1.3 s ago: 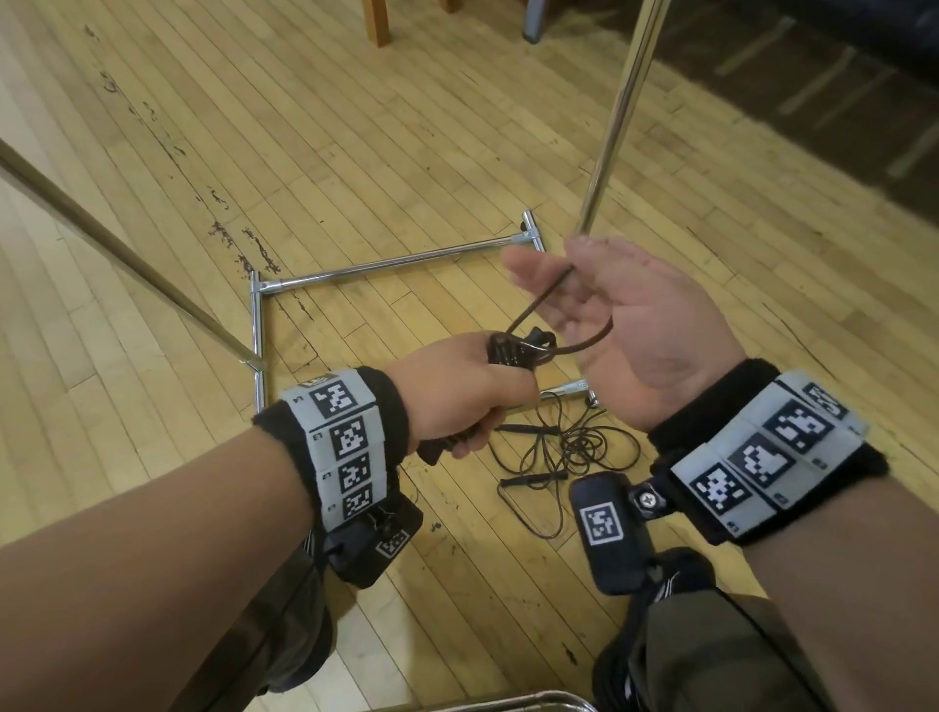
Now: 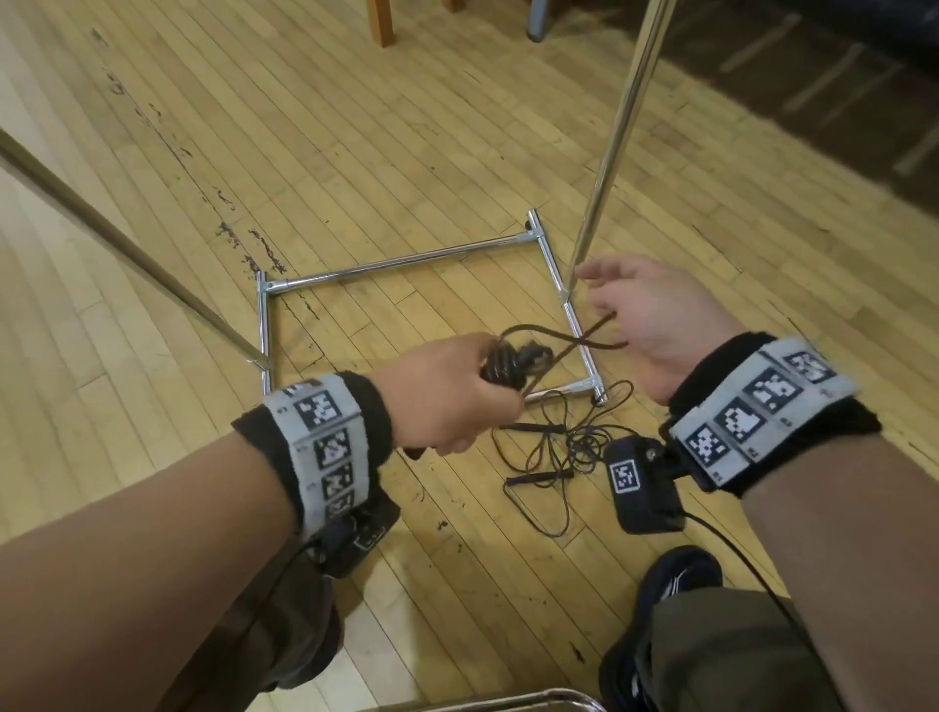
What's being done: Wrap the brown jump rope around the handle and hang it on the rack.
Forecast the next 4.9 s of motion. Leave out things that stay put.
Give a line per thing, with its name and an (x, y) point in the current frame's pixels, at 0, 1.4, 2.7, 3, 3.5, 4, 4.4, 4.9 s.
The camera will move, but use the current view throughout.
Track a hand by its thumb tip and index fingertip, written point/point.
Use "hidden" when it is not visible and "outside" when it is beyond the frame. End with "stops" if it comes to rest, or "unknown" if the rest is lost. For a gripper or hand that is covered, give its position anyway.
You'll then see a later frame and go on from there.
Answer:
brown jump rope: (506, 367) (479, 352) (489, 351) (485, 350) (463, 375) (479, 372) (480, 370) (485, 365)
left hand: (518, 408)/(513, 383) (491, 379)/(485, 377) (520, 382)/(513, 370) (524, 383)/(510, 372) (518, 368)/(508, 361) (536, 347)/(535, 357) (524, 284)/(529, 346) (531, 291)/(522, 333)
right hand: (595, 302)/(574, 270) (505, 363)/(521, 389) (538, 327)/(531, 312) (536, 314)/(534, 296) (530, 315)/(523, 298) (537, 307)/(527, 294) (533, 310)/(522, 294) (532, 318)/(530, 302)

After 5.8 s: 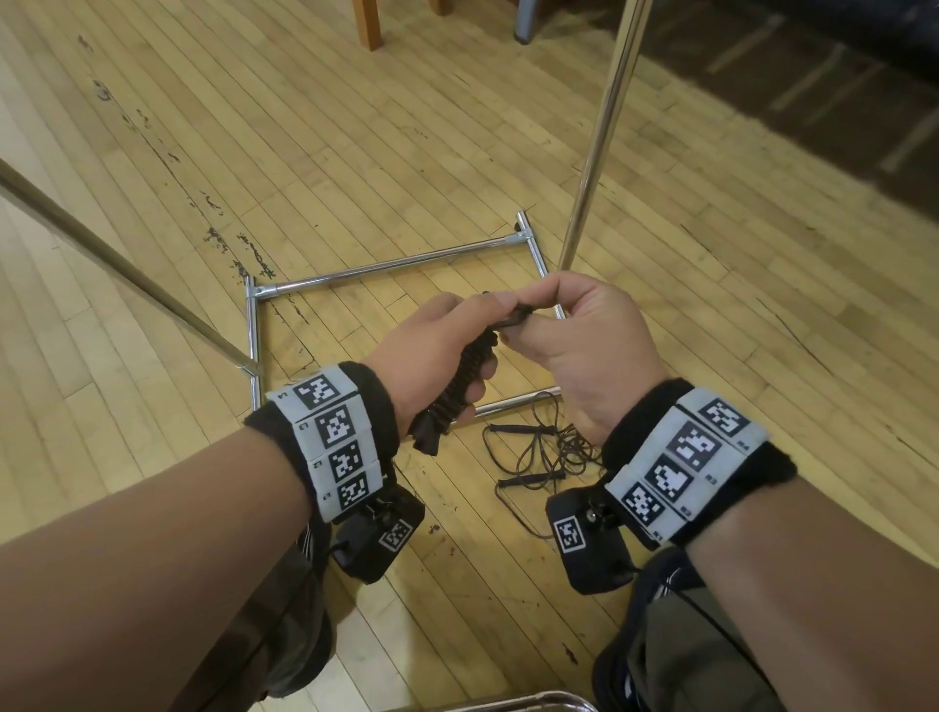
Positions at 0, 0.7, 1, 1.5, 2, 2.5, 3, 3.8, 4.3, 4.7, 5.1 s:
brown jump rope: (467, 373) (471, 376) (463, 370) (472, 365) (460, 351) (460, 351) (477, 353) stops
left hand: (507, 299)/(495, 322) (509, 302)/(496, 336) (498, 293)/(507, 327) (506, 301)/(504, 313) (482, 297)/(493, 298) (479, 294)/(491, 298) (487, 315)/(487, 313) (493, 314)/(497, 311) (498, 311)/(497, 305) (492, 309)/(494, 302) (493, 313)/(504, 299)
right hand: (503, 322)/(506, 307) (502, 328)/(504, 326) (500, 311)/(502, 297) (511, 312)/(514, 295) (520, 307)/(513, 275) (526, 288)/(516, 299) (517, 313)/(507, 293) (514, 316)/(503, 293) (515, 316)/(509, 289) (512, 314)/(509, 282) (510, 316)/(516, 288)

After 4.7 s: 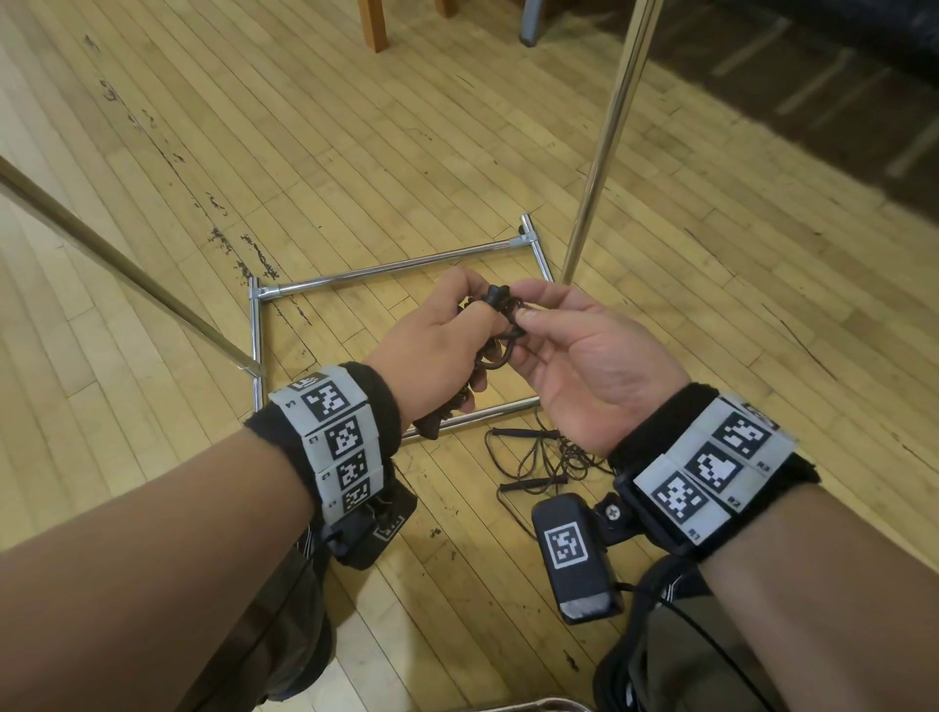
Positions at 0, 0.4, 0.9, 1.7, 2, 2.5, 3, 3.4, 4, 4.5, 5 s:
brown jump rope: (487, 352) (484, 354) (481, 353) (464, 353) (456, 353) (446, 339) (451, 336) (457, 330) (474, 361) (479, 342) (469, 348)
left hand: (498, 316)/(499, 308) (499, 319)/(510, 306) (499, 316)/(510, 307) (485, 305)/(492, 289) (485, 294)/(494, 290) (469, 274)/(484, 302) (469, 242)/(494, 308) (513, 344)/(495, 321) (485, 377)/(465, 345) (501, 314)/(490, 292) (504, 333)/(474, 314)
right hand: (517, 321)/(515, 288) (516, 323)/(522, 294) (513, 302)/(523, 286) (496, 300)/(510, 285) (502, 293)/(512, 273) (506, 281)/(517, 260) (526, 289)/(525, 280) (509, 284)/(515, 329) (482, 320)/(506, 377) (549, 259)/(535, 275) (509, 282)/(492, 287)

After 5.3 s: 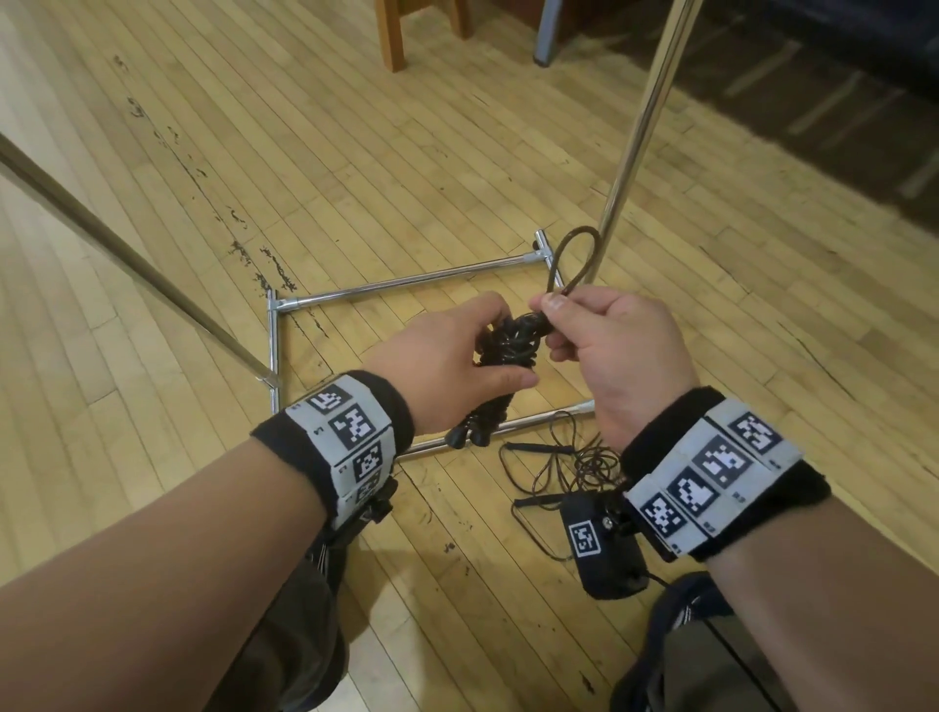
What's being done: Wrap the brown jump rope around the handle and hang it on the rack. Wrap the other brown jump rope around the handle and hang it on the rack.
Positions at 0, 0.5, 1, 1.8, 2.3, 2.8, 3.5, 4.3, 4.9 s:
brown jump rope: (502, 360) (552, 347) outside outside outside stops
brown jump rope: (569, 470) (569, 470) (569, 470) (569, 470) (569, 470) (569, 470) (569, 467) (584, 467) (740, 699)
left hand: (538, 371)/(506, 341) (617, 321)/(600, 313) unknown
right hand: (551, 300)/(535, 306) (601, 284)/(610, 256) unknown

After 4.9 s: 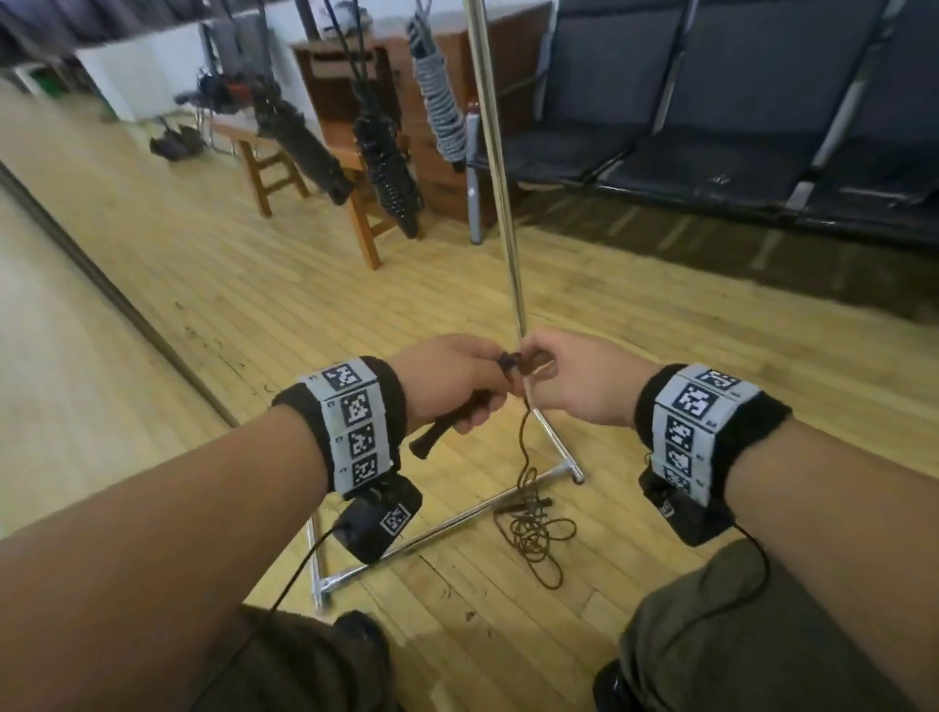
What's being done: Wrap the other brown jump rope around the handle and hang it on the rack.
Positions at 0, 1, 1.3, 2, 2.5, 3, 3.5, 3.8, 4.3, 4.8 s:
brown jump rope: (525, 477) (496, 486) (480, 426) (460, 446) (470, 374) (481, 435) (491, 390) (488, 391) (490, 401) (486, 427)
left hand: (509, 383)/(516, 391) (491, 378)/(500, 405) (403, 313)/(399, 327) (466, 374)/(447, 397) (352, 337)/(355, 342) (461, 361)/(455, 384) (386, 332)/(386, 352) (404, 334)/(407, 329) (430, 356)/(435, 355) (417, 317)/(429, 321)
right hand: (528, 392)/(516, 371) (490, 389)/(491, 411) (487, 363)/(503, 384) (473, 386)/(483, 404) (570, 404)/(575, 419) (494, 383)/(506, 401) (548, 394)/(550, 411) (521, 333)/(517, 357) (499, 340)/(494, 365) (480, 389)/(480, 405)

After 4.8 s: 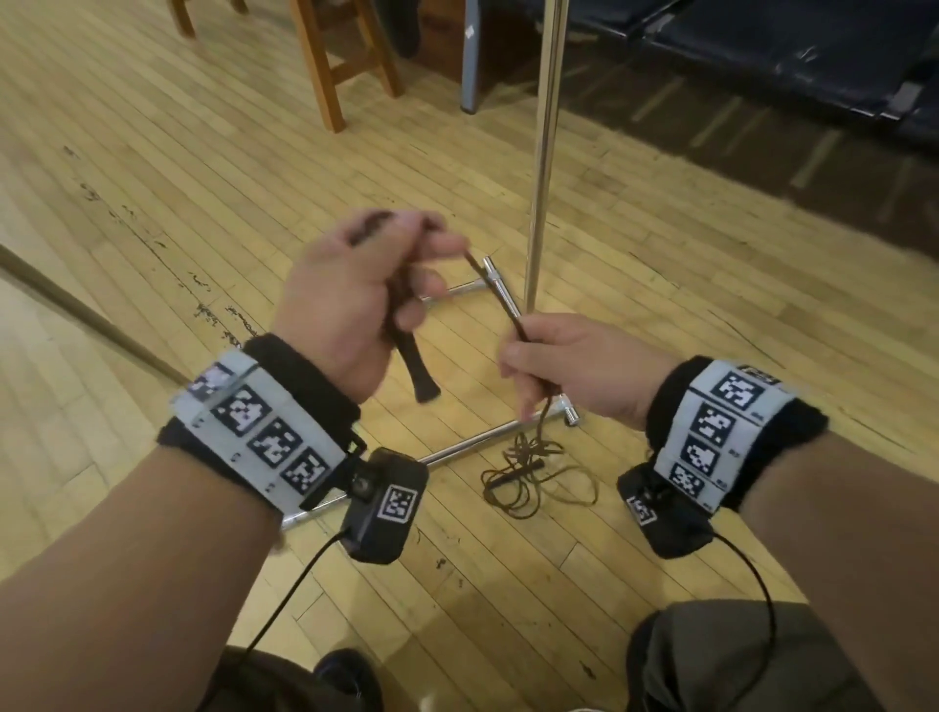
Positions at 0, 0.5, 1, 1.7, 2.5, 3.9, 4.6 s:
brown jump rope: (525, 433) (526, 439) (488, 381) (466, 361) (546, 444) (539, 443) (555, 436)
left hand: (412, 219)/(432, 228) (493, 336)/(532, 287) (301, 224)/(310, 221) (354, 231)/(349, 263) (515, 335)/(535, 304) (517, 342)/(501, 361) (525, 358)/(529, 349)
right hand: (504, 349)/(501, 372) (501, 340)/(508, 371) (601, 375)/(623, 404) (576, 365)/(608, 401) (530, 341)/(534, 373) (537, 352)/(539, 374) (522, 348)/(523, 372)

